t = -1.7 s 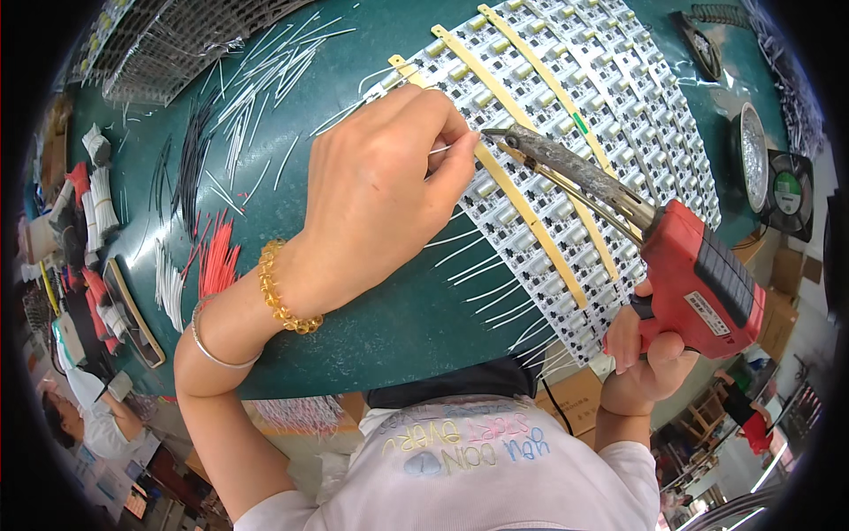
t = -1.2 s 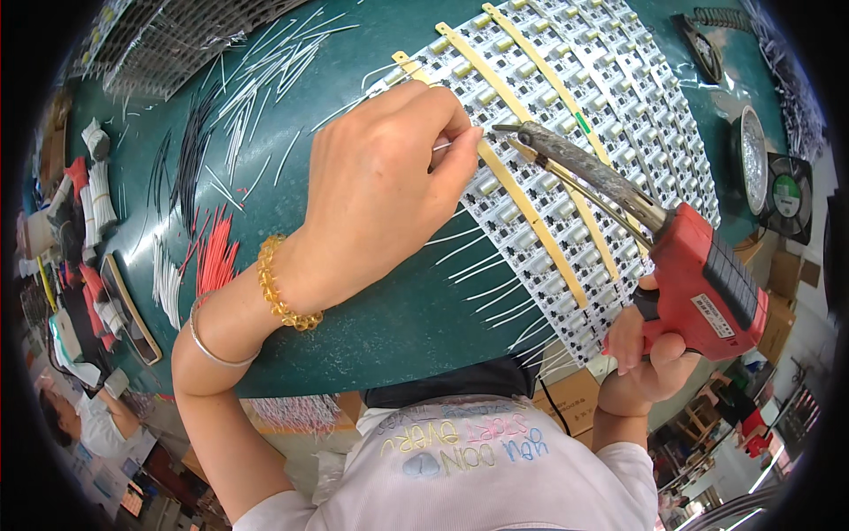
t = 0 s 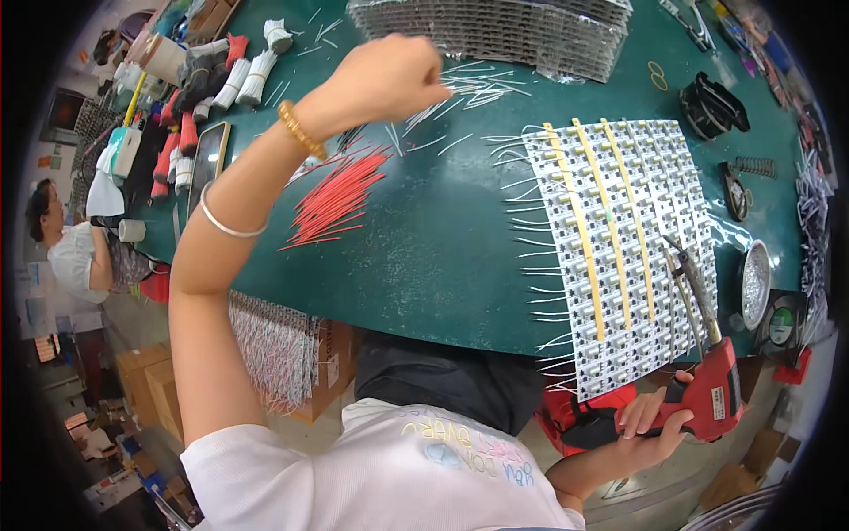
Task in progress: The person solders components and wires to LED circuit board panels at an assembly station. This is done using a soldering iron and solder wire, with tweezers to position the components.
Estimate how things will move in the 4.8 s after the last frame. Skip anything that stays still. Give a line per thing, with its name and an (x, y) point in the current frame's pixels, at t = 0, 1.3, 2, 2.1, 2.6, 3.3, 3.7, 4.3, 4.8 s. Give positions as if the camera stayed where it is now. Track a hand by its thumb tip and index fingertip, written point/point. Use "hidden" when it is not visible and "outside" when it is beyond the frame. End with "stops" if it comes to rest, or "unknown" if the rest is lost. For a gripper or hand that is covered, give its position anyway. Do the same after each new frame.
red soldering gun: (714, 365) (700, 368) (670, 322) (674, 332) (680, 362) (699, 353) (717, 372) (689, 323) (685, 318)
small bunch of white wires: (448, 88) (484, 150) (571, 342) (574, 351) (606, 366) (609, 365) (563, 182) (559, 196) (559, 198)
left hand: (448, 90)/(427, 87) (472, 156)/(463, 154) (556, 341)/(558, 334) (560, 350)/(563, 342) (609, 372)/(609, 365) (597, 367)/(594, 361) (565, 193)/(554, 189) (550, 199)/(542, 193) (550, 200)/(544, 194)
right hand: (694, 415)/(686, 370) (680, 420)/(666, 374) (604, 364)/(638, 339) (607, 365)/(626, 349) (599, 378)/(615, 369) (624, 376)/(651, 362) (676, 418)/(691, 369) (676, 385)/(663, 343) (667, 378)/(665, 340)

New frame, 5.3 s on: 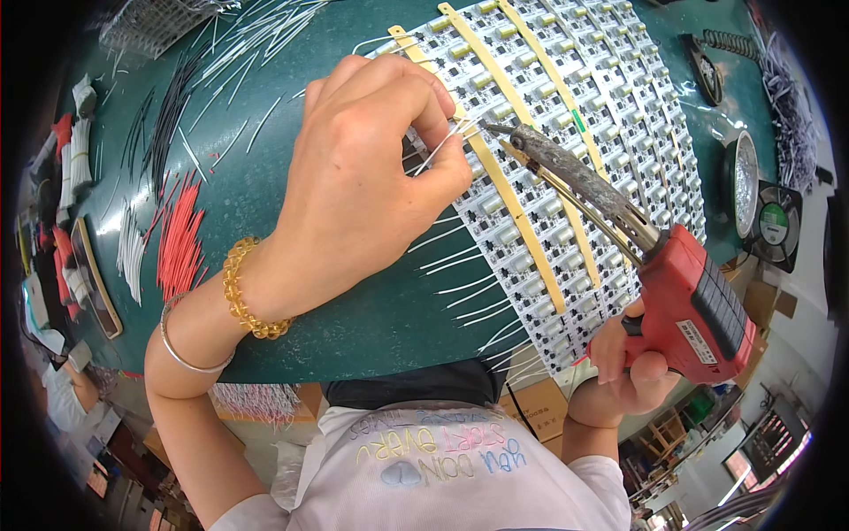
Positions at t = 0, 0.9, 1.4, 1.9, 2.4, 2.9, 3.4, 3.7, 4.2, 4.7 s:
red soldering gun: (677, 268) (666, 298) (663, 292) (662, 291) (675, 297) (687, 315) (659, 308) (658, 306) (666, 312) (670, 310)
small bunch of white wires: (444, 139) (443, 161) (446, 162) (446, 160) (444, 142) (443, 119) (474, 172) stops
left hand: (431, 143)/(417, 144) (417, 169)/(406, 171) stops
right hand: (663, 370)/(645, 293) (653, 392)/(634, 313) (632, 391)/(635, 301) (625, 392)/(636, 310) (650, 392)/(643, 310) (665, 403)/(633, 317) (636, 398)/(627, 316) (638, 392)/(619, 323) (644, 405)/(633, 319) (648, 403)/(632, 313)

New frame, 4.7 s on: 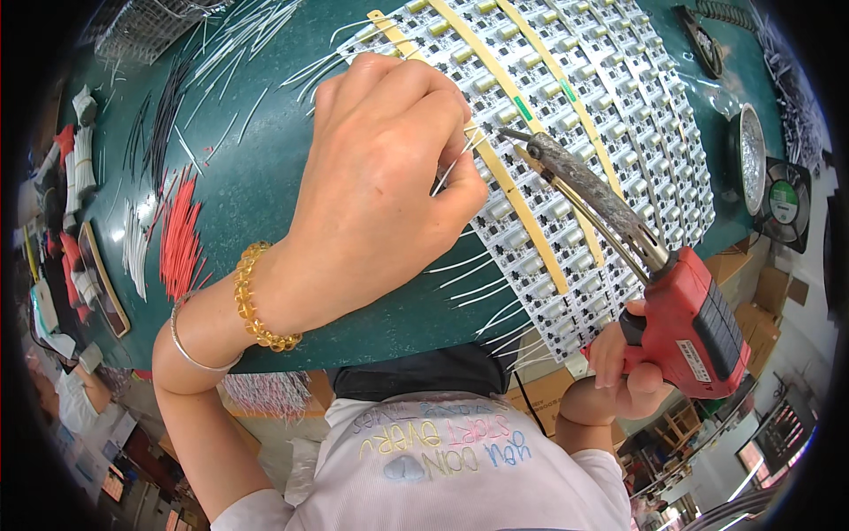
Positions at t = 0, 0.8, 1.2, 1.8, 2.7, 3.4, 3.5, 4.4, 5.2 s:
red soldering gun: (679, 288) (698, 317) (660, 302) (669, 303) (665, 320) (644, 322) (659, 323) (661, 322) (677, 304)
small bunch of white wires: (460, 151) (454, 157) (454, 168) (454, 169) (482, 188) (490, 186) (491, 185) (492, 182) hidden
left hand: (442, 156)/(429, 160) (468, 163)/(456, 156) (466, 167)/(453, 165) (463, 166)/(447, 166) (463, 185)/(467, 185) unknown
right hand: (658, 388)/(639, 293) (669, 406)/(639, 316) (646, 395)/(627, 313) (638, 389)/(635, 314) (641, 409)/(626, 314) (624, 387)/(595, 355) (632, 398)/(614, 330) (638, 406)/(617, 328) (653, 376)/(636, 306)

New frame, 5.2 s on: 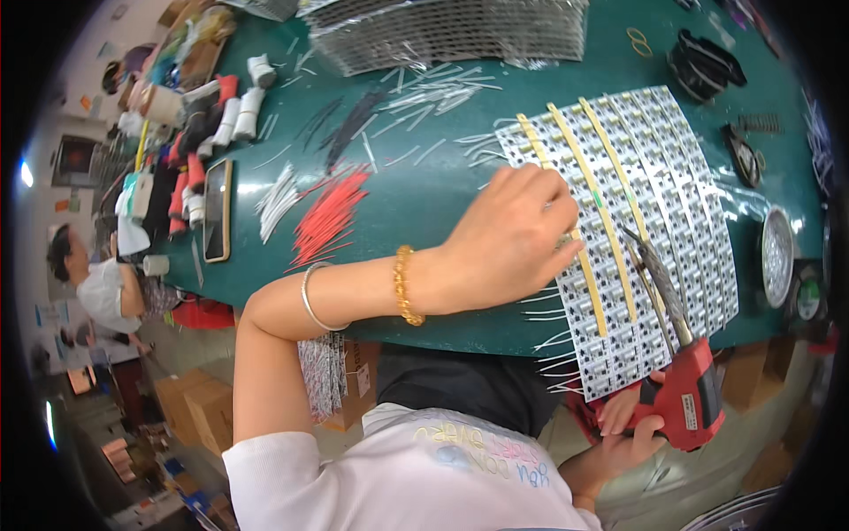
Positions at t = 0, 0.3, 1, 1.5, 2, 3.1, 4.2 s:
red soldering gun: (690, 362) (693, 361) (692, 379) (684, 394) (677, 387) (675, 384) (660, 397)
small bunch of white wires: hidden (404, 94) (400, 107) (540, 238) (550, 240) (551, 245) (570, 257)
left hand: (555, 232)/(551, 221) (398, 105)/(394, 91) (401, 109)/(393, 104) (533, 239)/(524, 239) (558, 241)/(543, 240) (559, 242)/(545, 240) (564, 261)/(548, 263)
right hand: (661, 421)/(657, 366) (665, 417)/(661, 367) (667, 434)/(659, 380) (647, 457)/(652, 390) (642, 453)/(646, 383) (637, 448)/(641, 387) (602, 459)/(619, 407)

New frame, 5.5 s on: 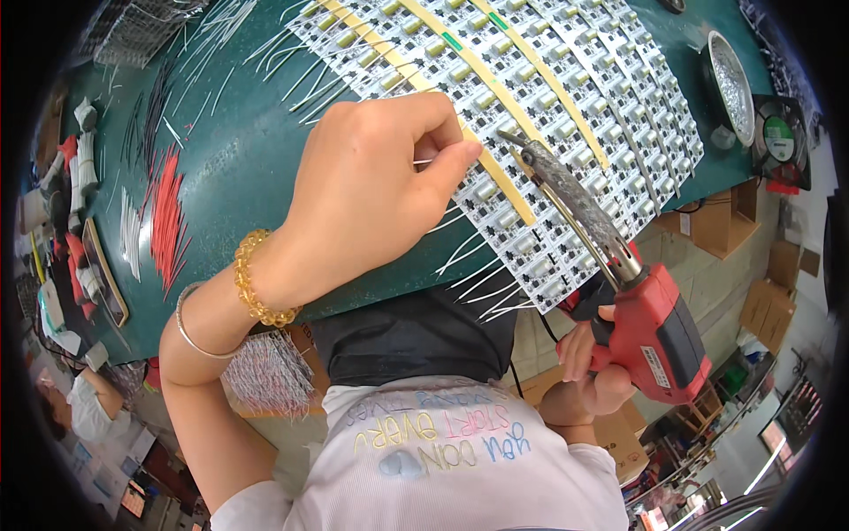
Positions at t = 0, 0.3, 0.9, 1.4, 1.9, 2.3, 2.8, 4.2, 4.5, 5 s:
red soldering gun: (645, 299) (638, 292) (654, 294) (668, 304) (641, 306) (629, 313) (645, 309) (657, 272) (657, 271) (664, 277)
small bunch of white wires: (444, 155) (443, 155) (442, 150) (449, 173) (471, 169) (478, 164) (476, 159) hidden hidden hidden
bunch of white wires: hidden hidden hidden hidden hidden hidden hidden (255, 3) (247, 15) (229, 30)
left hand: (470, 148)/(444, 151) (467, 144)/(443, 154) (463, 142)/(438, 152) (449, 165)/(443, 161) (456, 166)/(448, 169) (455, 166)/(448, 170) (457, 164)/(446, 169) (234, 17)/(237, 11) (233, 11)/(230, 11) (210, 45)/(208, 44)
right hand: (632, 390)/(612, 302) (619, 383)/(601, 305) (622, 384)/(611, 298) (643, 387)/(619, 298) (616, 390)/(596, 307) (601, 360)/(585, 343) (607, 391)/(605, 302) (628, 339)/(616, 274) (625, 339)/(614, 273) (634, 344)/(621, 282)

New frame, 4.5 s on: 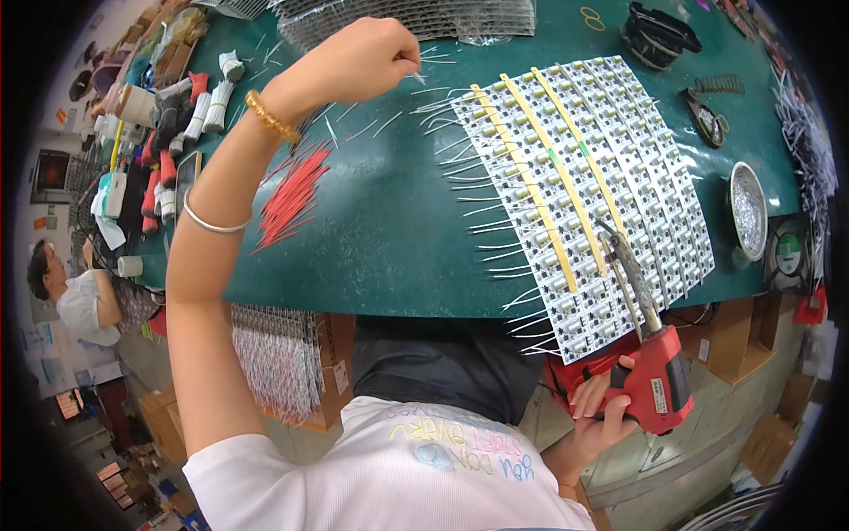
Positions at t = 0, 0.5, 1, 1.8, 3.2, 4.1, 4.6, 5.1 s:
red soldering gun: (659, 349) (663, 353) (670, 358) (644, 315) (628, 304) (638, 302) (655, 384) (659, 371)
bunch of white wires: (417, 74) (400, 78) (467, 225) (535, 340) (525, 330) (522, 335) (539, 319) (539, 329)
left hand: (410, 67)/(404, 64) (384, 82)/(380, 80) (452, 232)/(454, 241) (521, 344)/(521, 347) (508, 333)/(508, 334) (510, 345)/(508, 345) (532, 317)/(542, 326) (535, 337)/(534, 339)
right hand: (625, 399)/(625, 351) (631, 403)/(629, 356) (595, 389)/(633, 349) (540, 347)/(575, 315) (533, 336)/(539, 334) (542, 340)/(588, 311) (549, 355)/(562, 353) (555, 357)/(583, 345)

